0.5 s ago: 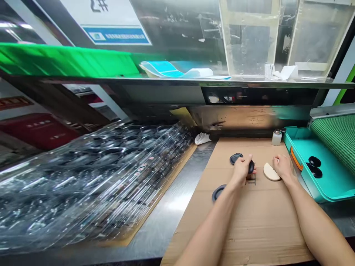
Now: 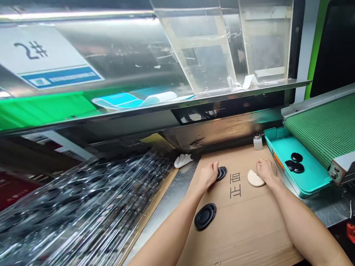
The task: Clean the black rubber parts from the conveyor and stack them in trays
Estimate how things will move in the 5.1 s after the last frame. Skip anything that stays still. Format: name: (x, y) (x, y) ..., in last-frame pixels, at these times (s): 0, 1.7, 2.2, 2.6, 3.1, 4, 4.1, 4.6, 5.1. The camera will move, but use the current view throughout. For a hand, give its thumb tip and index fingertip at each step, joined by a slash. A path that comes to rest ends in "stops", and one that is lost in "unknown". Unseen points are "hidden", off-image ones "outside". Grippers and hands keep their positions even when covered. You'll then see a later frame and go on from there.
black round rubber part: (217, 172) (243, 152) (235, 173) (238, 171) (235, 176) (219, 171) (235, 176) (242, 181) (241, 178)
cream half-round sponge: (255, 179) (253, 163) (235, 163) (239, 158) (234, 174) (236, 188) (236, 188) (236, 188) hidden
small white wrapped tool: hidden (260, 160) (260, 160) (260, 160) (260, 160) (251, 160) (243, 168) (246, 172) (246, 171)
left hand: (217, 162)/(217, 170) (230, 142)/(243, 144) (232, 169)/(240, 163) (233, 168)/(240, 162) (233, 169)/(239, 163) (213, 167)/(225, 164) (225, 165)/(241, 168) (236, 166)/(248, 173) (235, 165)/(245, 170)
right hand: (259, 163)/(259, 165) (248, 169)/(247, 166) (237, 177)/(233, 170) (241, 172)/(238, 166) (242, 173)/(240, 165) (247, 161)/(247, 159) (240, 168)/(238, 167) (243, 170)/(242, 172) (242, 172)/(243, 174)

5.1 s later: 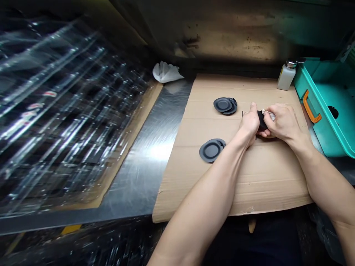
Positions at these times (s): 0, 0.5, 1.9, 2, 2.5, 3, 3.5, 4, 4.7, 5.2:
black round rubber part: (261, 121) (263, 122) (206, 154) (211, 149) stops
black round rubber part: hidden hidden (320, 124) (320, 124) (322, 123) (281, 106) (251, 112) (256, 114) (258, 114) (260, 116)
cream half-round sponge: hidden hidden (273, 128) (273, 128) (271, 121) (269, 112) (266, 101) (265, 97) (274, 106) (270, 105)
small white wrapped tool: (269, 115) (268, 114) (296, 121) stops
left hand: (255, 102)/(267, 113) (256, 102)/(268, 118) (217, 149)/(207, 147) (217, 146)/(206, 142) (320, 132)/(324, 118) (283, 91)/(283, 88) (245, 97)/(254, 101) (253, 103)/(260, 103) (253, 100)/(264, 103) (255, 106)/(267, 107)
right hand: (265, 114)/(263, 117) (267, 115)/(265, 120) (258, 135)/(262, 125) (258, 134)/(261, 123) unknown

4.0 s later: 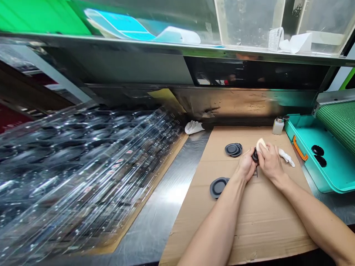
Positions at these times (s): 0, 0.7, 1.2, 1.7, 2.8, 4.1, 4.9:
black round rubber part: (256, 155) (258, 155) (259, 156) (255, 154) (260, 163) (261, 154) (220, 178)
cream half-round sponge: (261, 146) (267, 150) (264, 149) (262, 155) hidden (270, 156) (270, 156)
small white wrapped tool: (286, 157) (286, 157) (286, 157) (286, 157) (267, 152) (282, 154) (281, 150)
left hand: (253, 147)/(259, 146) (253, 145)/(262, 146) (255, 149)/(264, 149) (249, 149)/(258, 147) (255, 145)/(262, 159) (260, 147)/(248, 139) (221, 162)/(221, 172)
right hand: (258, 157)/(256, 148) (264, 154)/(270, 142) (263, 152)/(263, 150) (261, 156)/(266, 153) (263, 155)/(261, 158) (280, 152)/(281, 152) (279, 149)/(279, 151)

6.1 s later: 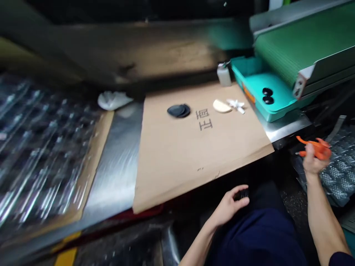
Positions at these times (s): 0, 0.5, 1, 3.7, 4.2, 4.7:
orange air blow gun: (317, 150) (268, 214) (260, 210) hidden hidden (299, 135)
clear plastic tray: (337, 170) (337, 170) (337, 170) hidden hidden (334, 159)
left hand: (249, 201)/(249, 189) (252, 202)/(249, 188) (232, 183)/(238, 187) outside unknown
right hand: (308, 147)/(311, 143) (268, 218)/(273, 219) (259, 217)/(264, 215) unknown

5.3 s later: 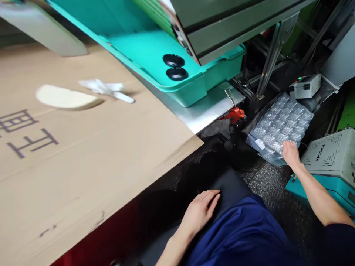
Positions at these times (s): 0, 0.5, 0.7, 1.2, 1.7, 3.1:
clear plastic tray: (281, 127) (280, 129) (280, 129) (280, 128) (280, 129) (306, 129)
left hand: (220, 199)/(222, 195) (213, 206)/(216, 203) (213, 205)/(216, 202) (215, 202)/(217, 200) (215, 200)/(217, 200) (230, 186)/(227, 177)
right hand: (282, 148)/(279, 148) (279, 152)/(278, 153) (280, 152)/(279, 153) (281, 152)/(280, 151) (280, 155)/(277, 154) (319, 141)/(319, 145)

